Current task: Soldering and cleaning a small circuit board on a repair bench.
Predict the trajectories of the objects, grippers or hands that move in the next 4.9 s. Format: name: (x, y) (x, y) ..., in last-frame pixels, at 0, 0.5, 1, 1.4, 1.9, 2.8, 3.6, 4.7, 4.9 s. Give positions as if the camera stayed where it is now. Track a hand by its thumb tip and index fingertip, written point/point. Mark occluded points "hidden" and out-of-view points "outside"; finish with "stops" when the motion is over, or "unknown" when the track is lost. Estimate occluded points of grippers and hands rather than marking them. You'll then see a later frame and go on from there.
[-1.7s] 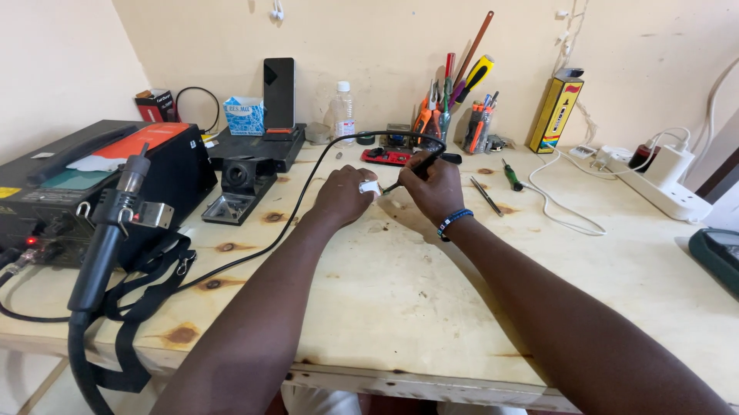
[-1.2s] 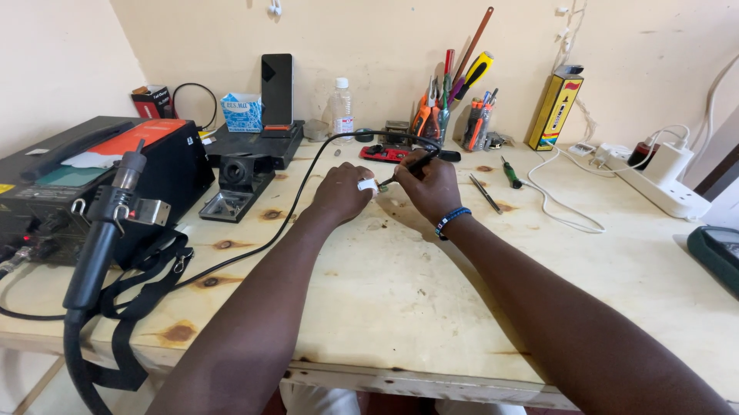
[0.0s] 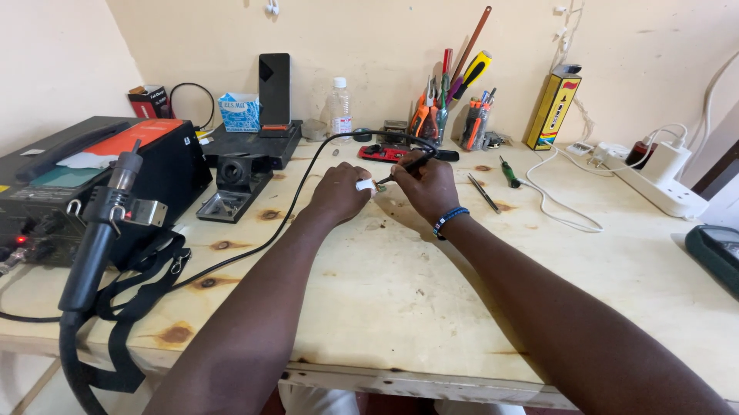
black corded soldering iron: (411, 167) (410, 167) (411, 167) (411, 166) (413, 166) (467, 143) (454, 146) (415, 162) (415, 164)
right hand: (395, 170)/(396, 167) (393, 168)/(394, 167) (396, 166)/(395, 166) (397, 167)/(396, 168) (397, 166)/(398, 165) (449, 138)/(447, 140) (433, 145)/(434, 147) (397, 162)/(399, 165) (396, 166)/(397, 167)

